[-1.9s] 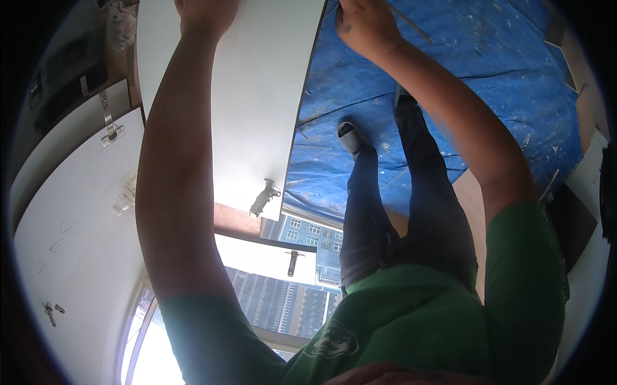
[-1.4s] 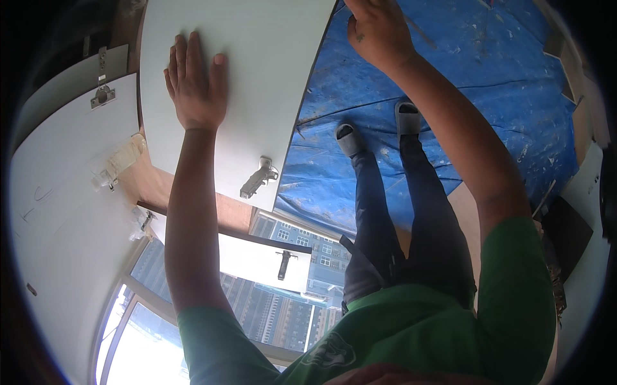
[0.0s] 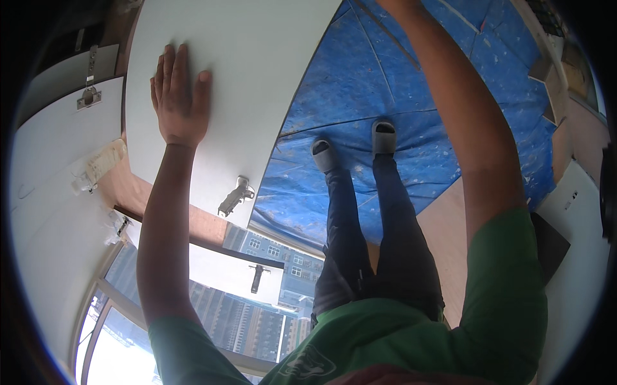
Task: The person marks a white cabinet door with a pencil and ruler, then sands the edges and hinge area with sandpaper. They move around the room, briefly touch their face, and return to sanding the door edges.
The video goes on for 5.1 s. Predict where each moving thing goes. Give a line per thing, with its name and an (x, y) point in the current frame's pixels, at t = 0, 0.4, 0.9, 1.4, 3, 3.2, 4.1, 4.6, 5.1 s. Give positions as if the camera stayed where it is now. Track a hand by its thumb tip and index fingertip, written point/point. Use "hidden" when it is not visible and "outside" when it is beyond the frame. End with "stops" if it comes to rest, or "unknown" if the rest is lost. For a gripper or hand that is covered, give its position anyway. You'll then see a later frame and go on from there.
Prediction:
white cabinet door with metal hinges: (227, 82) (222, 102) (219, 115) (216, 127) hidden (230, 161) (231, 159) (231, 159) hidden
dark folded piece of sandpaper: hidden (288, 72) (298, 55) hidden (278, 176) (281, 165) (264, 212) (268, 203) (260, 232)
right hand: outside (313, 90)/(287, 67) (328, 76)/(296, 47) (320, 74)/(296, 45) (267, 173)/(274, 173) (267, 169)/(271, 170) (256, 212)/(268, 216) (255, 213)/(268, 216) (254, 238)/(264, 232)

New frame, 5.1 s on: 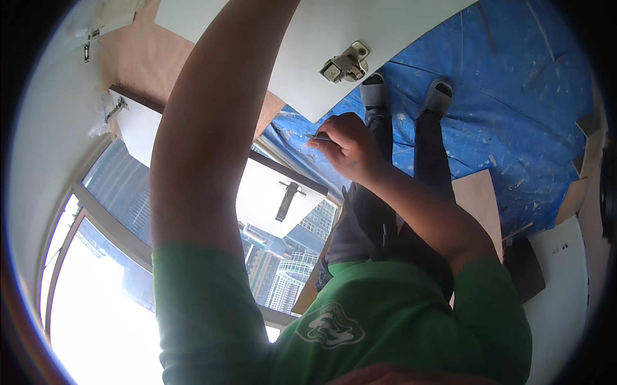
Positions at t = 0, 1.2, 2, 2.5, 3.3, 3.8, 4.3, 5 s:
white cabinet door with metal hinges: hidden (310, 20) (309, 7) outside outside outside outside outside
dark folded piece of sandpaper: (319, 138) (360, 88) (352, 91) (373, 71) (438, 22) (393, 53) (430, 25) outside
right hand: (307, 143)/(325, 139) (335, 93)/(348, 107) (332, 93)/(347, 107) (360, 72)/(371, 80) (416, 14)/(417, 35) (380, 50)/(397, 71) outside outside

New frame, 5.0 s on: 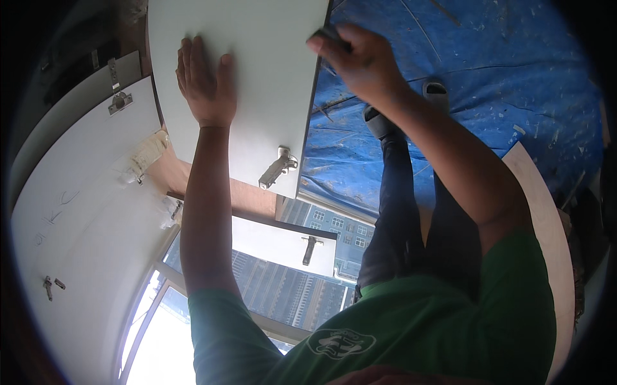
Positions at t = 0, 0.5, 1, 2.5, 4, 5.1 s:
white cabinet door with metal hinges: (249, 82) (213, 19) (212, 18) (199, 7) (199, 8) (198, 19)
dark folded piece of sandpaper: (331, 37) (485, 124) (499, 159) (435, 25) outside hidden
left hand: (230, 54)/(197, 37) outside outside outside outside outside
right hand: (311, 48)/(322, 54) (478, 122)/(482, 132) (495, 153)/(496, 162) (441, 21)/(427, 6) outside outside

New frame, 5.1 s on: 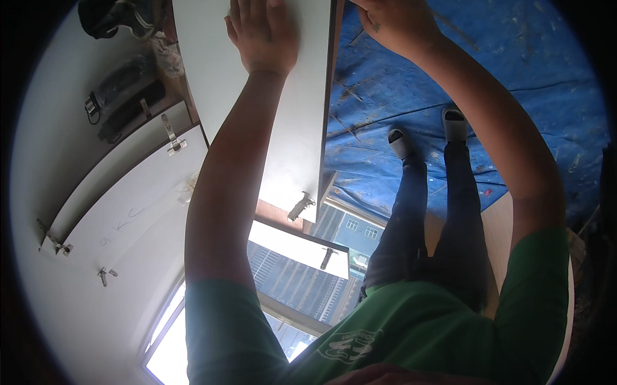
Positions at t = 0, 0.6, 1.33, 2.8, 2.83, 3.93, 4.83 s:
white cabinet door with metal hinges: (233, 85) (229, 75) (149, 64) hidden hidden hidden hidden
left hand: outside outside (301, 4)/outside unknown
right hand: (356, 2)/outside (350, 180)/(319, 180) unknown

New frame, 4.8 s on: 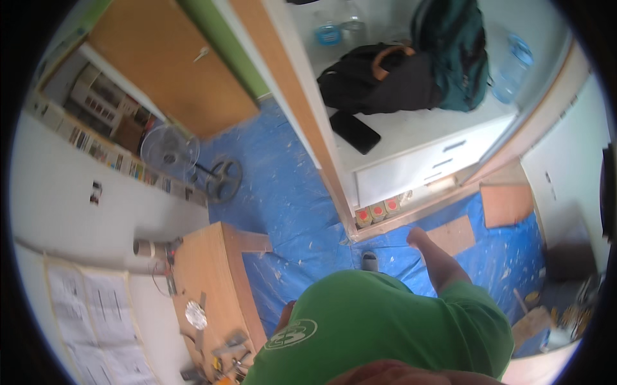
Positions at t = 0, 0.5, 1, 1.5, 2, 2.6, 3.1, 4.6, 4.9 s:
left hand: (300, 306)/(299, 305) (304, 322)/(302, 325) (306, 325)/(308, 331) (239, 272)/(240, 273) (230, 230)/(232, 234) (237, 223)/(238, 230) (204, 179)/(207, 186) (230, 171)/(232, 175) (225, 168)/(228, 173)
right hand: (406, 244)/(410, 244) (396, 247)/(405, 250) (369, 238)/(374, 241) (327, 221)/(332, 223) (318, 209)/(324, 209) (281, 137)/(284, 139) (274, 132)/(277, 132) (252, 106)/(254, 105) (254, 102)/(256, 101)

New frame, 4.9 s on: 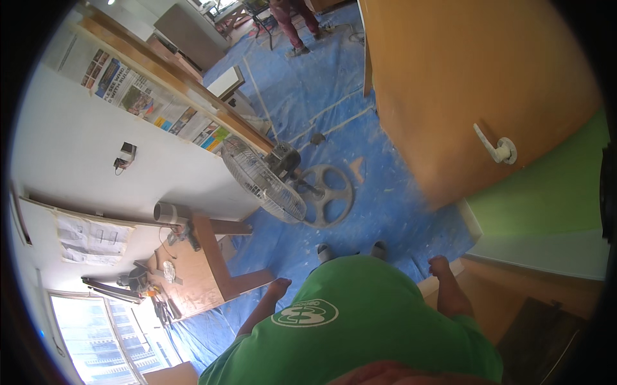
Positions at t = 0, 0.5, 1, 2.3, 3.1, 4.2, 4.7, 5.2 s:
left hand: (291, 283)/(290, 282) (289, 280)/(287, 279) (290, 281)/(288, 280) (291, 283)/(288, 281) (291, 285)/(291, 284) (345, 226)/(339, 227) (351, 222)/(344, 223) (361, 229)/(352, 229)
right hand: (426, 260)/(429, 262) (420, 262)/(421, 266) (422, 258)/(425, 260) (420, 258)/(422, 262) (418, 258)/(421, 260) (413, 293)/(411, 294) (416, 285)/(416, 287) (420, 280)/(419, 282)

